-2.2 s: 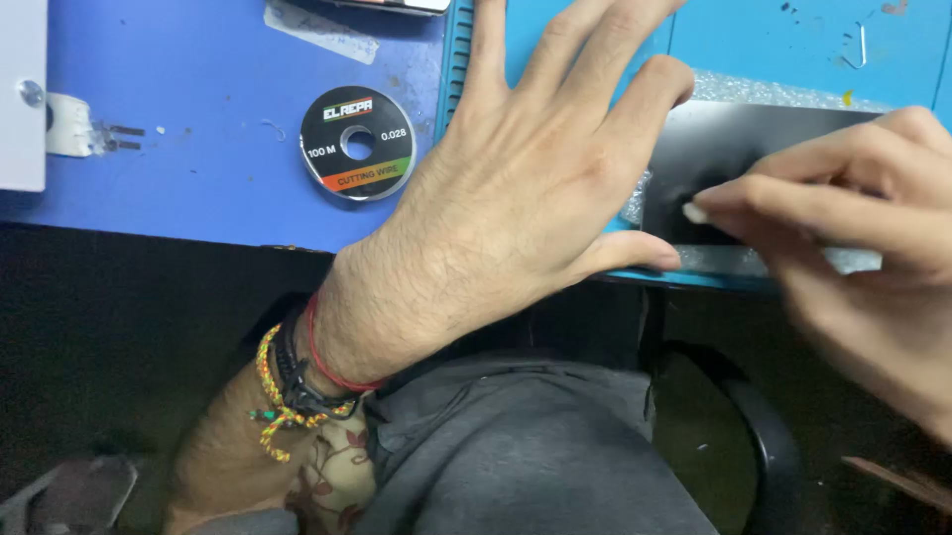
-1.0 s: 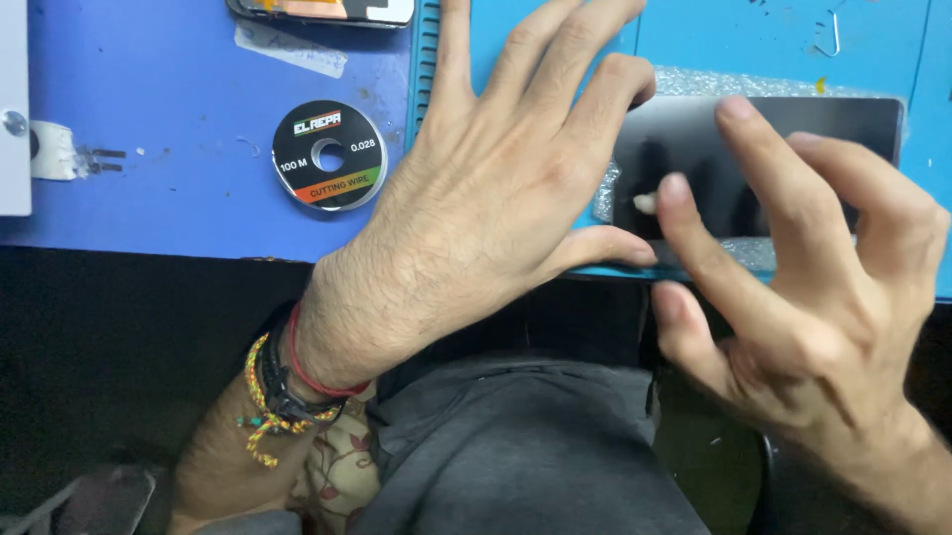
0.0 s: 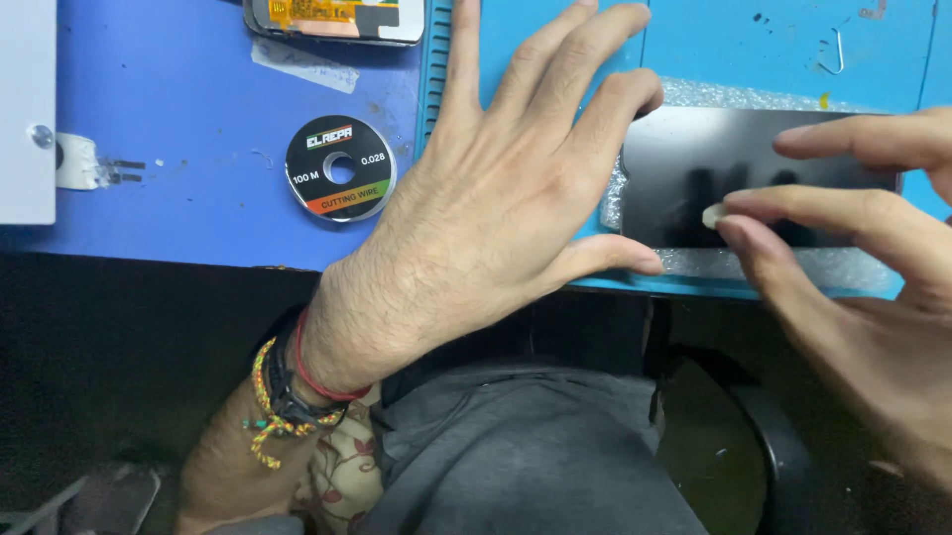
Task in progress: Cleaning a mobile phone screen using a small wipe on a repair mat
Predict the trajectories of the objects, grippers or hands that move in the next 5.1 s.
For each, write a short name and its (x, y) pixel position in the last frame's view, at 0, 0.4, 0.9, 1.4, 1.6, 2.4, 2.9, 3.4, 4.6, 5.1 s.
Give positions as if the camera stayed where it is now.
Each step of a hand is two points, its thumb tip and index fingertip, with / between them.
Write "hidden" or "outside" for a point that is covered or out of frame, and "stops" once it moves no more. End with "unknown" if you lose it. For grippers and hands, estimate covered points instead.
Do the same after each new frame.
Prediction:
small white wipe wad: (714, 217) (662, 232) (658, 227) (640, 221) (640, 222) (648, 218) (653, 216) hidden (692, 229) (697, 231)
right hand: (742, 228)/(742, 194) (694, 221)/(680, 210) (685, 260)/(676, 218) (670, 241)/(653, 200) (665, 234)/(653, 198) (673, 229)/(652, 215) (650, 213)/(675, 206) (698, 217)/(653, 217) (716, 280)/(676, 235) (723, 278)/(675, 236)

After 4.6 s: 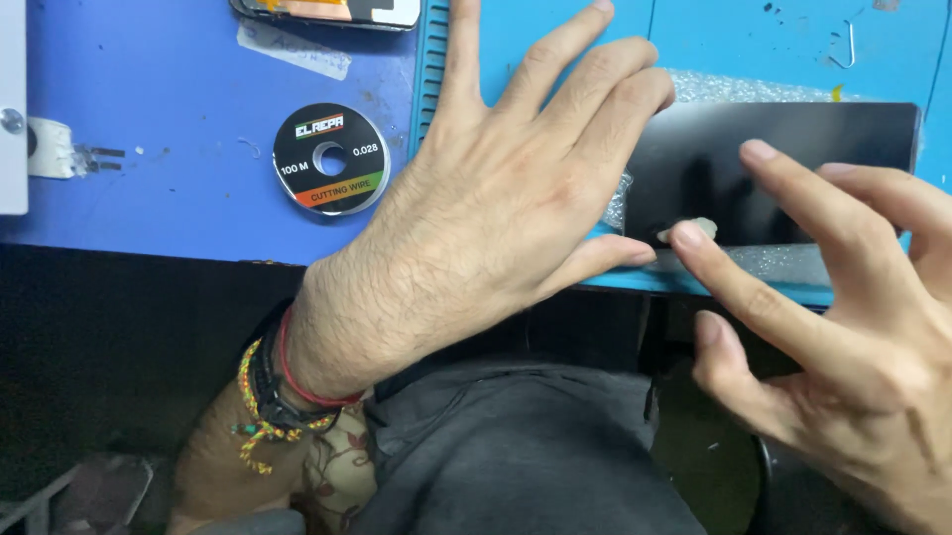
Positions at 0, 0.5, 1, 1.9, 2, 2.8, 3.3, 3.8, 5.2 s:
small white wipe wad: (696, 230) (701, 231) (735, 223) (672, 185) (677, 189) (685, 186) (680, 192) (682, 190) (672, 191)
right hand: (720, 283)/(679, 237) (726, 282)/(678, 237) (767, 235)/(744, 194) (688, 289)/(645, 187) (692, 282)/(655, 193) (696, 266)/(652, 194) (685, 319)/(651, 204) (696, 302)/(655, 201) (721, 267)/(633, 201)

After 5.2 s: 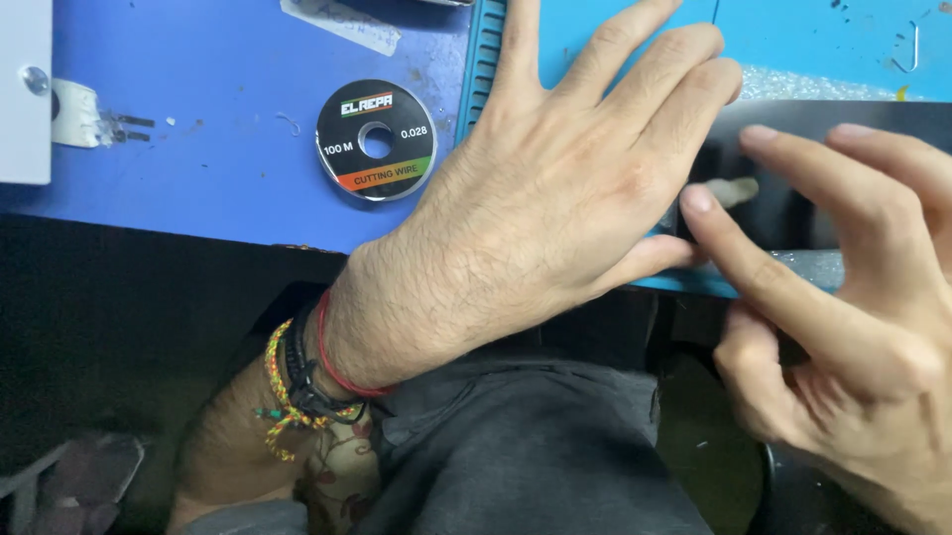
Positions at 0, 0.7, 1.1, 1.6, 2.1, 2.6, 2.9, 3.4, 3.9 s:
small white wipe wad: (727, 192) (727, 183) (729, 173) (749, 193) (752, 211) (732, 204) (707, 201) (720, 225) (731, 221)
left hand: (690, 254)/(707, 80) (691, 254)/(715, 74) (695, 259)/(709, 77) (707, 263)/(716, 83) (713, 270)/(719, 76) (711, 265)/(729, 71) (706, 262)/(718, 71) (690, 258)/(714, 69) (694, 256)/(721, 63)
right hand: (779, 274)/(690, 200) (752, 284)/(691, 196) (751, 251)/(689, 164) (858, 222)/(881, 167) (799, 207)/(756, 169) (746, 202)/(742, 174) (736, 176)/(715, 160) (764, 275)/(688, 227) (778, 262)/(691, 213)

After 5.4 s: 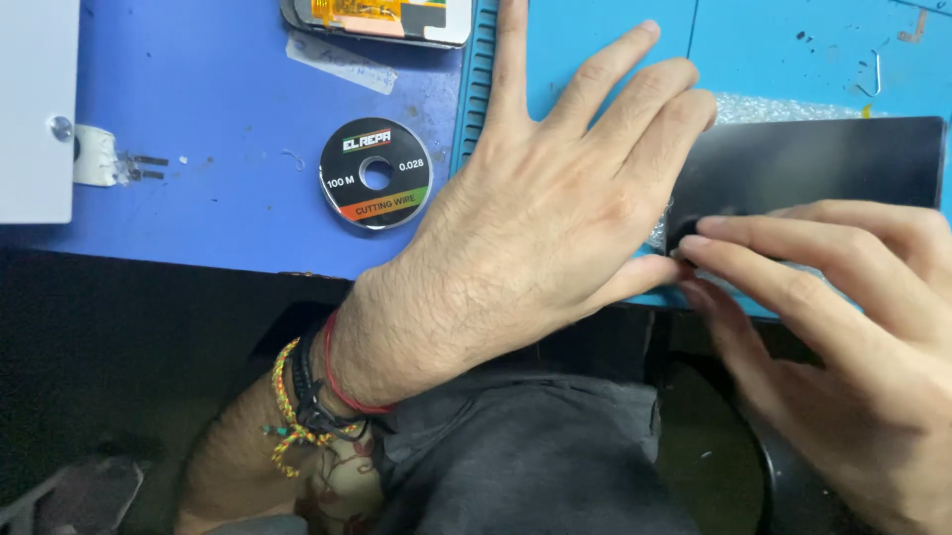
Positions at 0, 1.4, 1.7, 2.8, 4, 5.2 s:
small white wipe wad: (678, 253) (726, 162) (726, 169) (726, 190) (704, 171) (736, 177)
left hand: (684, 264)/(688, 98) (699, 275)/(696, 79) (701, 275)/(696, 82) (697, 269)/(698, 78) (700, 277)/(694, 90) (699, 276)/(694, 85)
right hand: (694, 260)/(692, 243) (780, 238)/(704, 170) (785, 213)/(712, 145) (791, 239)/(713, 199) (752, 177)/(719, 170) (741, 231)/(704, 166)

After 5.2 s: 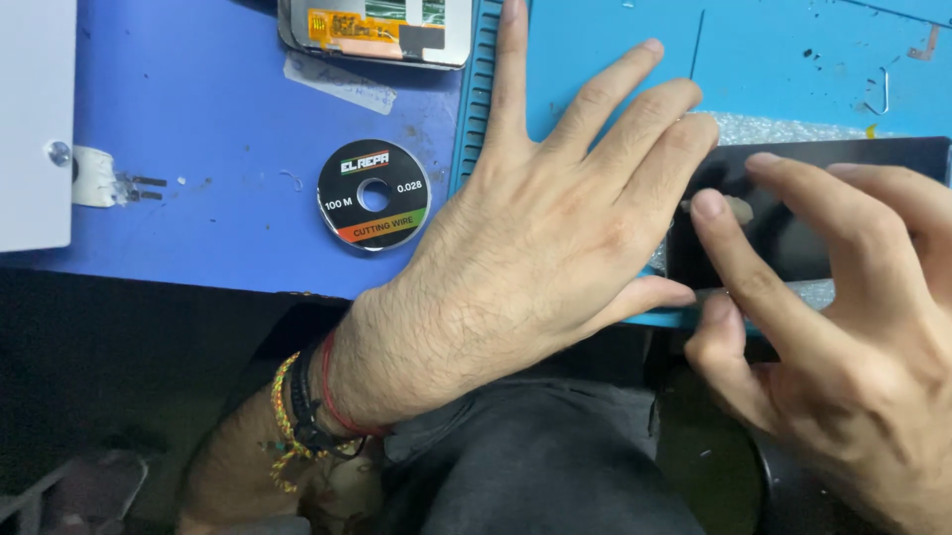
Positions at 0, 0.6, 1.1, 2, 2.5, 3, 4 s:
small white wipe wad: (730, 208) (751, 182) (746, 195) (750, 196) (752, 177) (812, 161) (757, 144)
left hand: (692, 300)/(689, 114) (702, 300)/(691, 111) (699, 294)/(697, 112) (692, 295)/(663, 125) (690, 278)/(660, 126) (703, 301)/(668, 118) (683, 294)/(671, 119)
right hand: (735, 259)/(699, 195) (726, 270)/(719, 173) (736, 250)/(701, 183) (704, 285)/(711, 182) (690, 261)/(713, 165) (838, 178)/(833, 117) (732, 226)/(724, 141)

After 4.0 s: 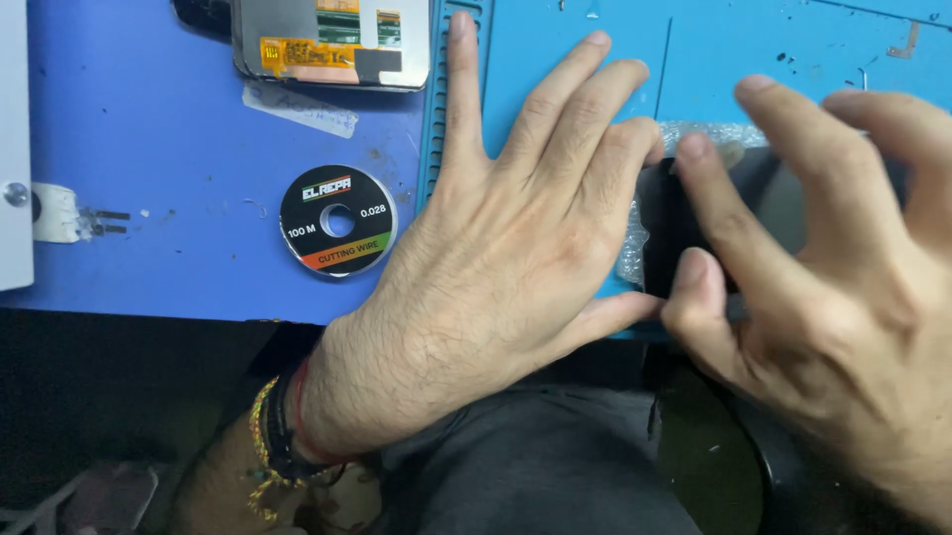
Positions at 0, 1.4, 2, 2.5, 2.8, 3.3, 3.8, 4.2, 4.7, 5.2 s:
small white wipe wad: (724, 155) (682, 185) (728, 179) (731, 184) (732, 178) (742, 192) (743, 187) (749, 185) (751, 217) hidden
left hand: (660, 306)/(633, 133) (665, 317)/(634, 139) (669, 315)/(637, 137) (673, 318)/(643, 136) (679, 318)/(648, 135) (687, 322)/(650, 145) (684, 318)/(652, 144) (688, 321)/(656, 142) (691, 316)/(659, 153) (706, 318)/(701, 159)
right hand: (702, 238)/(692, 151) (698, 276)/(700, 180) (720, 247)/(702, 180) (709, 256)/(697, 192) (744, 243)/(698, 181) (758, 263)/(711, 195) (776, 255)/(711, 193) (760, 259)/(711, 187) (780, 260)/(772, 220) (878, 372)/(883, 329)

